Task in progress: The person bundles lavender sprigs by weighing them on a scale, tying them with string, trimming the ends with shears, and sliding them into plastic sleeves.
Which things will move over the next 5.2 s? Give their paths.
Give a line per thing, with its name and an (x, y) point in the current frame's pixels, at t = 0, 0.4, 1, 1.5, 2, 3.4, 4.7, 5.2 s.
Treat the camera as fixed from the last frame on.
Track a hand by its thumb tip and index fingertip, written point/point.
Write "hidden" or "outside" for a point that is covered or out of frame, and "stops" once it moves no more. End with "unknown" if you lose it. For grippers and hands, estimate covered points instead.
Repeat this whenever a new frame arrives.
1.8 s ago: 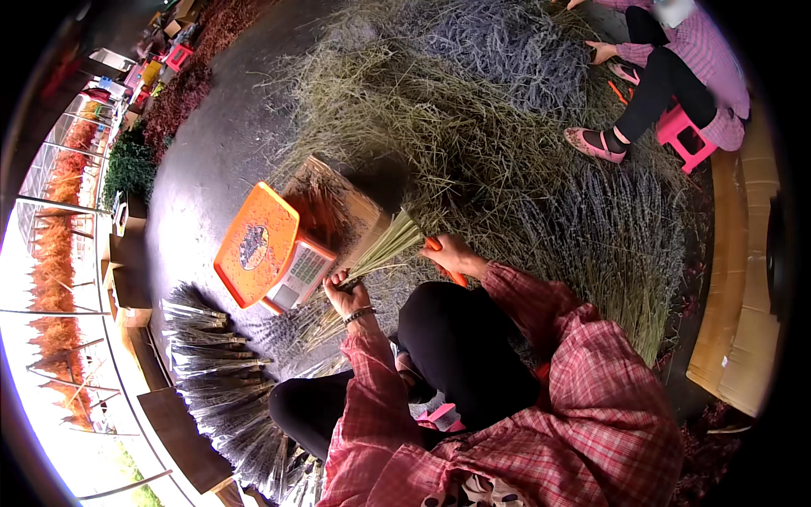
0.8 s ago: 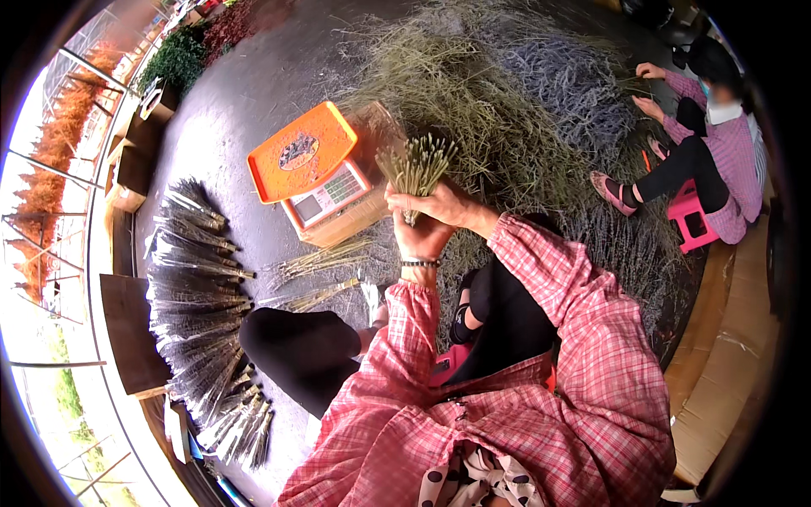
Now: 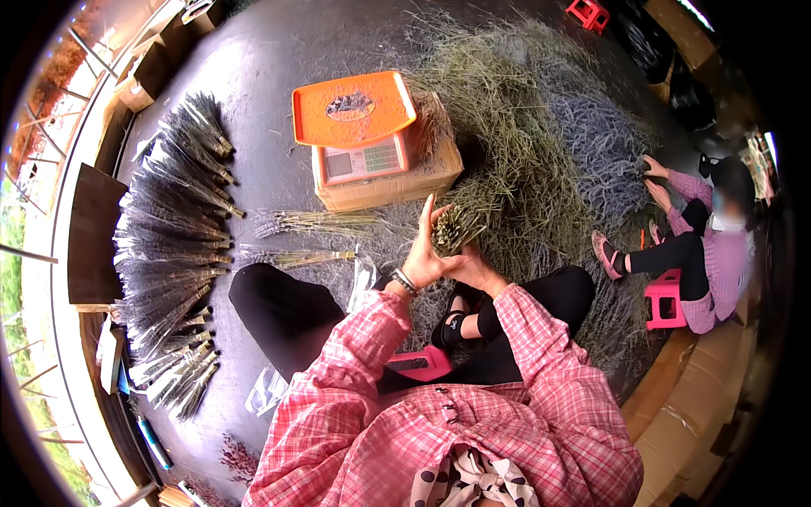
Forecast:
large lavender bundle: (450, 234) (473, 243) (450, 242) (450, 234) (512, 223) (585, 222) (572, 225) (567, 217)
left hand: (466, 260)/(428, 195) (507, 279)/(484, 208) (480, 257)/(454, 200) (485, 254)/(446, 198) (453, 215)/(452, 200) (485, 241)/(463, 182) (487, 202)/(496, 196) (488, 225)/(495, 214)
right hand: (437, 266)/(440, 226) (466, 259)/(471, 233) (450, 253)/(452, 235) (448, 248)/(450, 235) (514, 203)/(508, 204) (585, 206)/(580, 210) (575, 206)/(573, 202) (568, 195)/(564, 191)

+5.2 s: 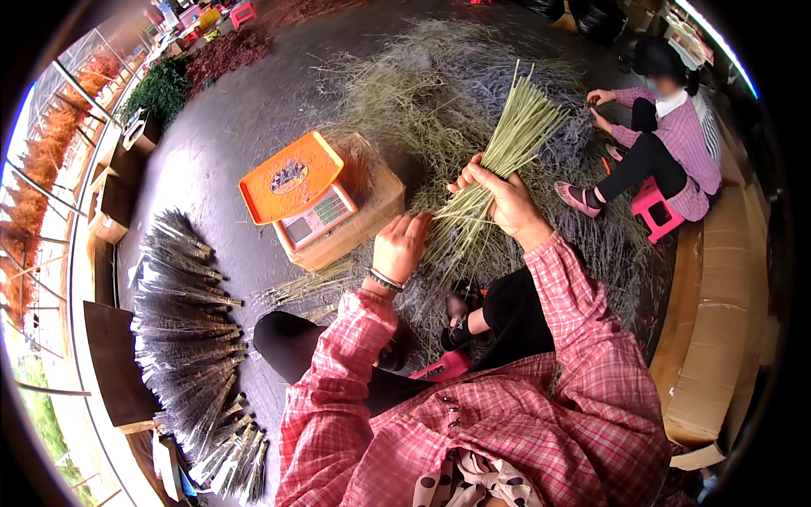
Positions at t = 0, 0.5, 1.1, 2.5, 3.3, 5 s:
large lavender bundle: (485, 185) (482, 196) (465, 206) (397, 188) (399, 207) (399, 248)
left hand: (427, 226)/(427, 214) (437, 238)/(437, 225) (464, 219)/(443, 205) (420, 185)/(416, 197) (423, 239)/(397, 235) (428, 285)/(428, 272)
right hand: (476, 166)/(472, 165) (470, 181)/(465, 182) (467, 182)/(461, 187) (441, 260)/(429, 261) (403, 201)/(411, 201) (422, 188)/(431, 196)

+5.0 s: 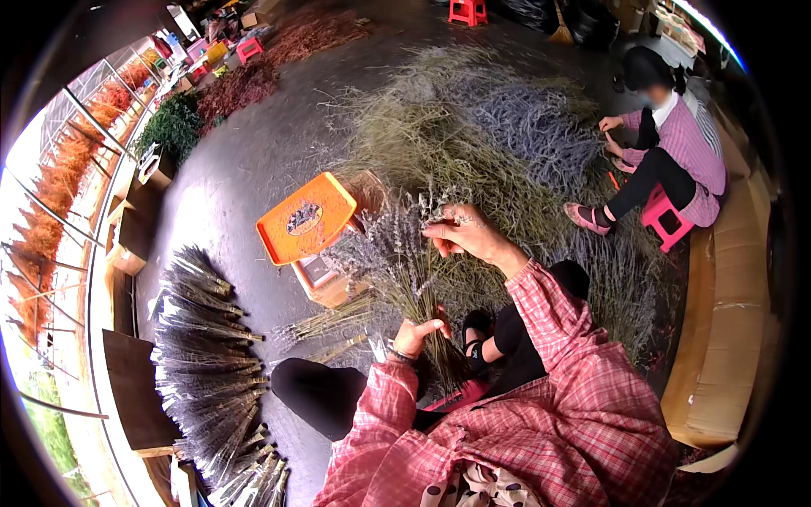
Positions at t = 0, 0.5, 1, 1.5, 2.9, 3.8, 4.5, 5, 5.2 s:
large lavender bundle: (412, 289) (404, 274) (394, 233) (402, 247) (377, 256) (394, 264) (406, 265) (426, 265) (448, 263)
left hand: (441, 321)/(441, 309) (435, 310)/(437, 294) (427, 261)/(424, 248) (433, 265)/(430, 261) (410, 268)/(409, 265) (435, 285)/(433, 284) (431, 293)/(433, 290) (440, 295)/(442, 288) (449, 299)/(450, 286)
right hand: (430, 232)/(439, 238) (413, 232)/(418, 238) (399, 191)/(400, 193) (408, 204)/(409, 200) (477, 155)/(478, 135) (410, 243)/(409, 243) (460, 188)/(457, 173) (482, 182)/(488, 183) (494, 151)/(495, 150)

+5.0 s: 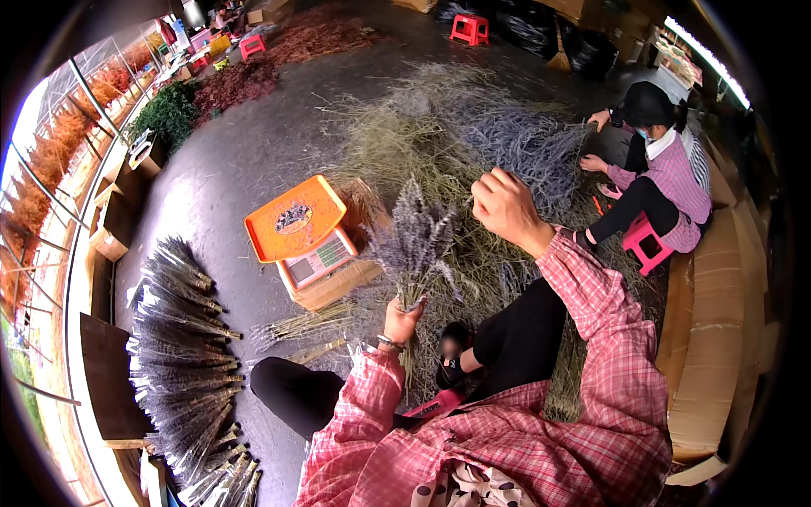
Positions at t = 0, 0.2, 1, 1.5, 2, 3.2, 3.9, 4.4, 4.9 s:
large lavender bundle: (412, 273) (434, 272) (447, 282) (423, 288) (336, 261) (268, 274) (298, 223) (297, 240) (296, 244)
left hand: (424, 303)/(426, 296) (433, 306)/(434, 294) (434, 314)/(430, 293) (439, 316)/(437, 310) (358, 257)/(362, 261) (252, 255)/(262, 262) (301, 218)/(312, 218) (333, 236)/(334, 235) (351, 241)/(351, 238)
right hand: (475, 194)/(481, 196) (488, 167)/(490, 165) (539, 93)/(537, 77) (434, 209)/(435, 208) (404, 255)/(404, 219) (440, 232)/(440, 232) (335, 258)/(346, 264) (330, 244)/(324, 251) (349, 229)/(345, 238)

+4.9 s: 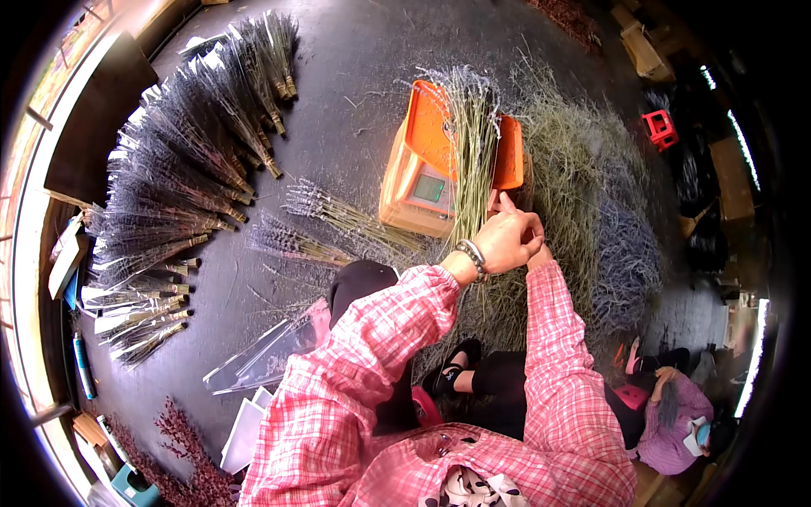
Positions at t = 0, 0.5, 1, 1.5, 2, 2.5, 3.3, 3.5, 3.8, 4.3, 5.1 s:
few loose lavender sprigs: hidden hidden hidden hidden hidden (349, 243) (333, 245) (319, 249) (268, 255) (228, 226) (367, 179)
left hand: (543, 244)/(541, 238) (533, 238)/(533, 234) (330, 192)/(341, 191) (373, 260)/(374, 260) (367, 247)/(371, 253) (367, 246)/(370, 249) (351, 263)/(356, 263) (325, 271)/(332, 275) (263, 276)/(269, 286) (226, 272)/(237, 279) (373, 212)/(410, 210)
right hand: (517, 205)/(499, 204) (503, 255)/(493, 261) (428, 287)/(425, 287) (410, 256)/(412, 246) (397, 266)/(401, 261) (396, 263)/(400, 251) (404, 251)/(404, 251) (405, 251)/(404, 251) (405, 250)/(404, 250) (401, 253)/(406, 242) (486, 322)/(467, 331)

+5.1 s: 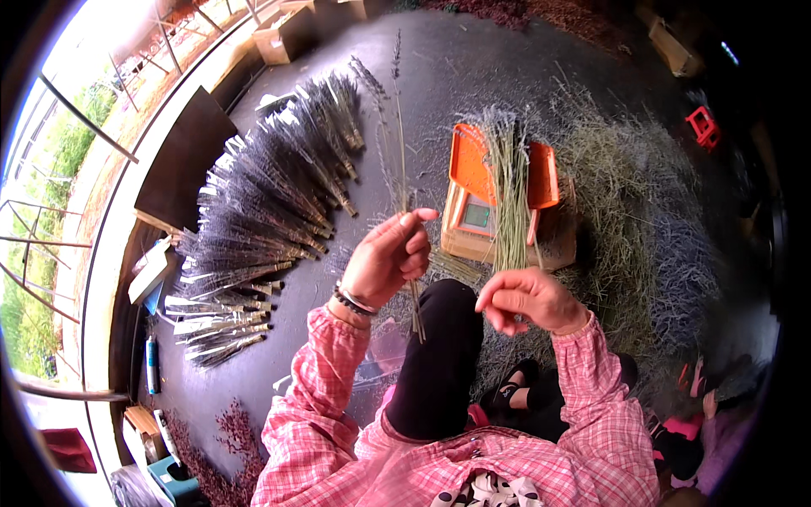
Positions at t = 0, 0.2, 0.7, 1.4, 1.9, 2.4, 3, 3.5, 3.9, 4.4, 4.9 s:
large lavender bundle: (509, 188) (509, 188) (509, 188) (509, 188) (509, 188) (509, 188) (525, 191) (493, 205) (521, 223) (541, 277) (539, 283)
few loose lavender sprigs: (402, 196) (452, 212) (530, 258) (530, 165) (535, 174) hidden hidden hidden hidden hidden hidden
left hand: (407, 218)/(433, 216) (460, 248)/(481, 249) (515, 308)/(528, 315) (491, 207)/(502, 210) (443, 200)/(450, 193) (474, 208)/(475, 209) (509, 208)/(516, 229) (527, 229)/(515, 228) (533, 261)/(524, 265) (525, 331)/(535, 323) (521, 335)/(540, 324)
right hand: (499, 298)/(486, 308) (522, 294)/(510, 302) (531, 263)/(530, 267) (524, 178)/(530, 185) (535, 175)/(538, 179) (533, 205)/(535, 225) (510, 215)/(516, 224) (512, 269)/(519, 257) (521, 299)/(519, 286) (565, 228)/(553, 219) (552, 244)/(549, 227)

